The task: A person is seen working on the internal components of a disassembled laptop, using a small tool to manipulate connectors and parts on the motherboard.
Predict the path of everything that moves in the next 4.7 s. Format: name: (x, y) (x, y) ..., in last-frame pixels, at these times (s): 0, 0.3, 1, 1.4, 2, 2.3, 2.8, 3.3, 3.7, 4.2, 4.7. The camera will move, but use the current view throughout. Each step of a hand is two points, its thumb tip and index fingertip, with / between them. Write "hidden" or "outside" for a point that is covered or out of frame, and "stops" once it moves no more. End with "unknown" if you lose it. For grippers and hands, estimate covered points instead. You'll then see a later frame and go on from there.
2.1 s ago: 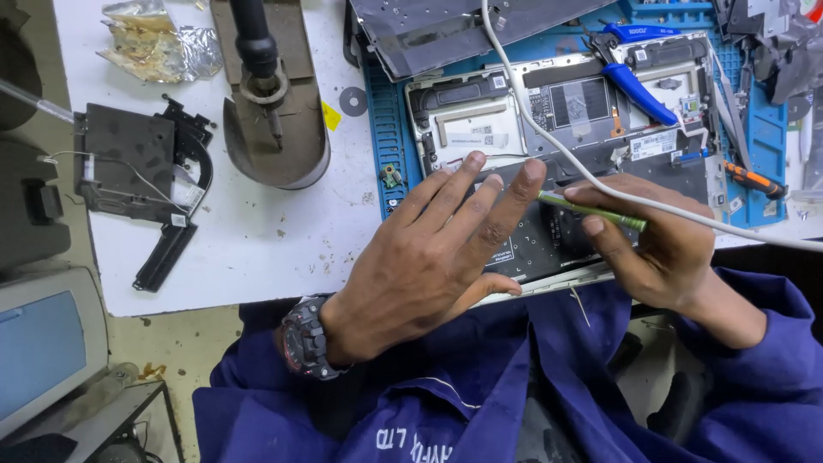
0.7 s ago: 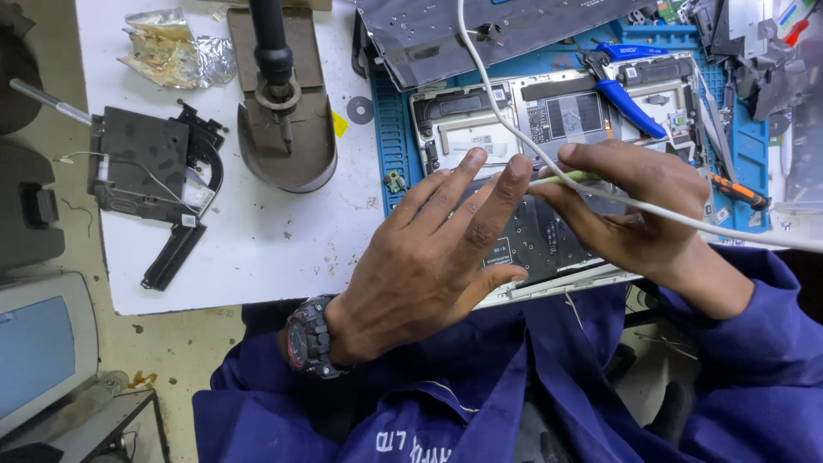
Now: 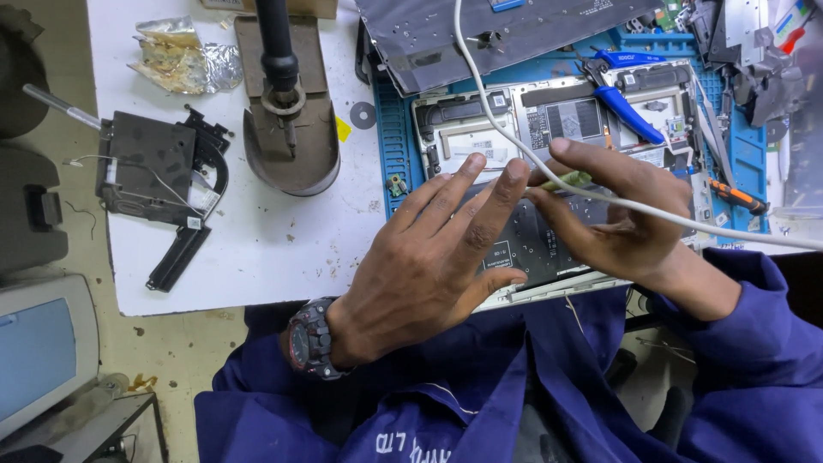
green precision screwdriver: (561, 183) (556, 182) (563, 183) (604, 242) (470, 270) (461, 275) (459, 275) (458, 277) (469, 271) (475, 275) (486, 271)
left hand: (531, 282)/(514, 180) (531, 283)/(513, 180) (518, 260)/(502, 186) (382, 239)/(367, 175) (404, 262)/(380, 190) (365, 256)/(329, 171) (381, 257)/(338, 171) (390, 256)/(339, 171) (411, 266)/(362, 181) (408, 272)/(381, 183) (402, 267)/(383, 186)
right hand: (532, 196)/(565, 152) (543, 193)/(550, 152) (534, 195)/(570, 143) (579, 249)/(601, 230) (482, 290)/(457, 259) (473, 295)/(446, 263) (468, 293)/(443, 263) (469, 297)/(443, 268) (478, 291)/(455, 259) (487, 293)/(463, 264) (501, 291)/(477, 260)

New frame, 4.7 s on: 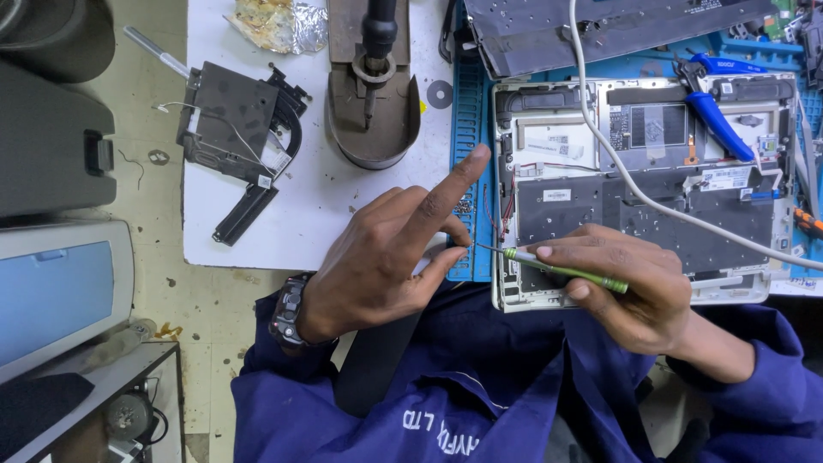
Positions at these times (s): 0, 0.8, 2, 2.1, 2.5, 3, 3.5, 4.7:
green precision screwdriver: (558, 268) (720, 290) (706, 276) (703, 276) (706, 279) stops
left hand: (463, 253)/(474, 165) (473, 241)/(502, 173) (677, 338)/(685, 307) stops
right hand: (573, 290)/(548, 256) (740, 315)/(718, 274) (729, 286)/(702, 262) (726, 287)/(698, 261) (730, 292)/(701, 264) stops

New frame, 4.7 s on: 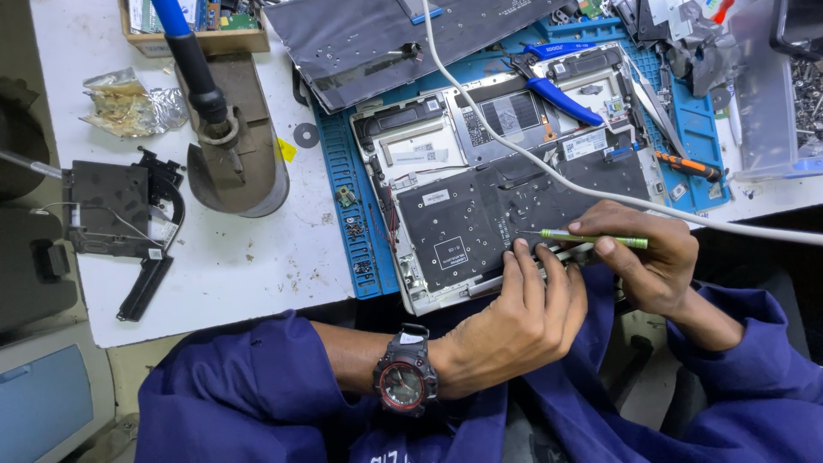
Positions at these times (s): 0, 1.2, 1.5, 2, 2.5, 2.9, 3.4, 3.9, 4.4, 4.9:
green precision screwdriver: (586, 238) (554, 235) (540, 226) (532, 227) (537, 225) (549, 223) (532, 224) (546, 226) (534, 226) (561, 225)
right hand: (602, 245)/(581, 224) (543, 249)/(547, 233) (550, 240)/(571, 232) (547, 245)/(559, 236) (557, 242)/(560, 230) (538, 230)/(588, 219) (551, 231)/(560, 237) (550, 244)/(553, 216) (544, 227)/(569, 237) (558, 244)/(579, 230)

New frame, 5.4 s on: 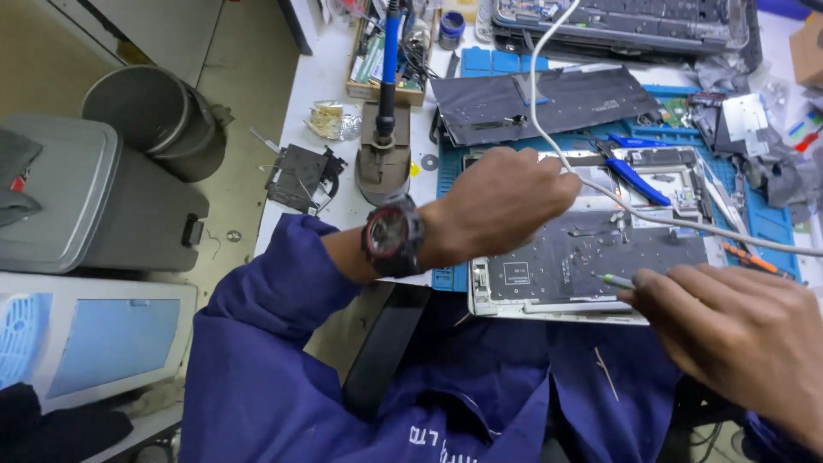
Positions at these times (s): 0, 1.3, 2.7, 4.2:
green precision screwdriver: (625, 283) (485, 273) (477, 278) (550, 265)
left hand: (542, 187)/(541, 200) (555, 209)/(542, 191) stops
right hand: (626, 307)/(642, 296) (506, 288)/(485, 264) (499, 294)/(478, 271) (571, 287)/(556, 256)

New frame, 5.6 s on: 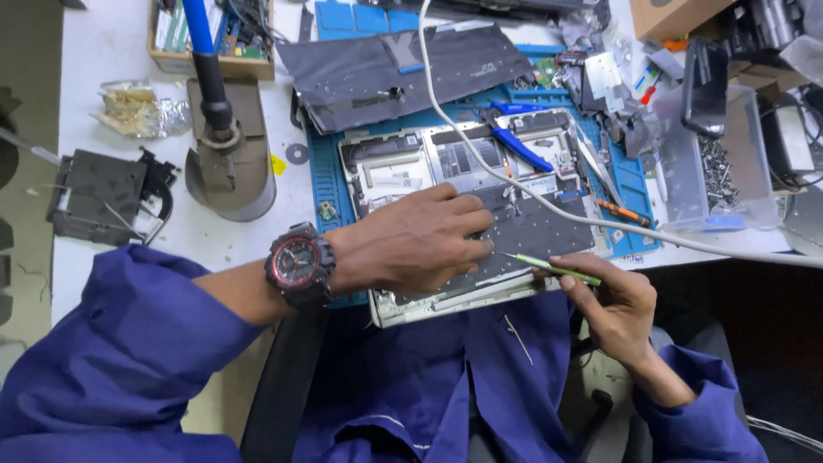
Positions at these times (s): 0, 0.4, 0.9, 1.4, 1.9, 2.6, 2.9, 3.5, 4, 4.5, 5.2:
green precision screwdriver: (553, 268) (546, 270) (546, 271) (580, 265) (558, 240) (544, 247) (543, 247) (523, 249) (519, 244) stops
left hand: (477, 269)/(471, 252) (476, 273)/(474, 251) (479, 276)/(478, 253) (474, 280)/(486, 252) (474, 280)/(484, 252) (473, 279)/(475, 252) (474, 279)/(475, 252) (474, 275)/(459, 251) (474, 276)/(453, 255) stops
right hand: (559, 274)/(553, 260) (557, 278)/(551, 263) (556, 281)/(550, 265) (573, 274)/(585, 257) (562, 243)/(575, 228) (547, 252)/(561, 242) (545, 251)/(560, 240) (513, 255)/(536, 230) (520, 245)/(529, 218) (504, 246)/(513, 225) (513, 242)/(509, 227)

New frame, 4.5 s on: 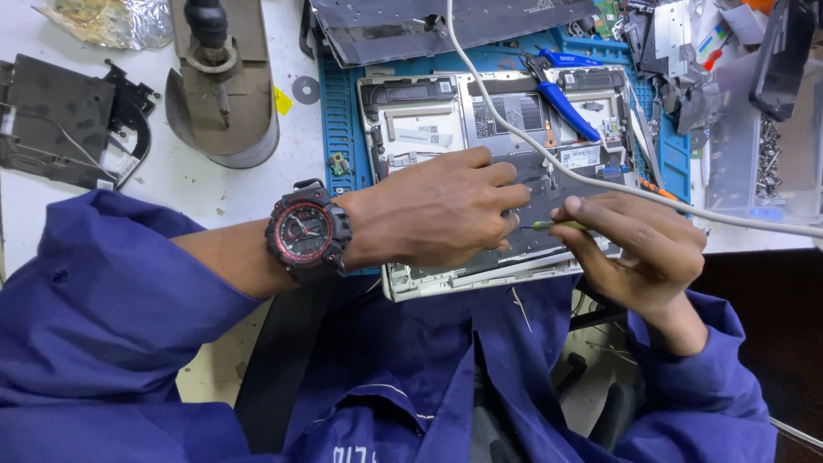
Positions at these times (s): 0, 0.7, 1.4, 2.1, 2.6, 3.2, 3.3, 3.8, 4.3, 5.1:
green precision screwdriver: (561, 225) (564, 223) (573, 232) (422, 251) (418, 254) (417, 254) (420, 252) (463, 259) hidden hidden
left hand: (505, 254)/(486, 225) (506, 252)/(483, 226) (527, 190)/(561, 163) (541, 161)/(573, 77) (547, 171)/(577, 82) (546, 172)/(574, 83) (545, 173)/(574, 85) (543, 172)/(571, 83) (529, 183)/(577, 93) (511, 281)/(512, 238)
right hand: (551, 227)/(570, 204) (561, 223)/(561, 205) (552, 242)/(591, 192) (432, 264)/(415, 242) (428, 269)/(411, 249) (428, 268)/(410, 247) (426, 268)/(409, 247) (431, 265)/(416, 244) (549, 283)/(531, 249) (629, 247)/(607, 243)

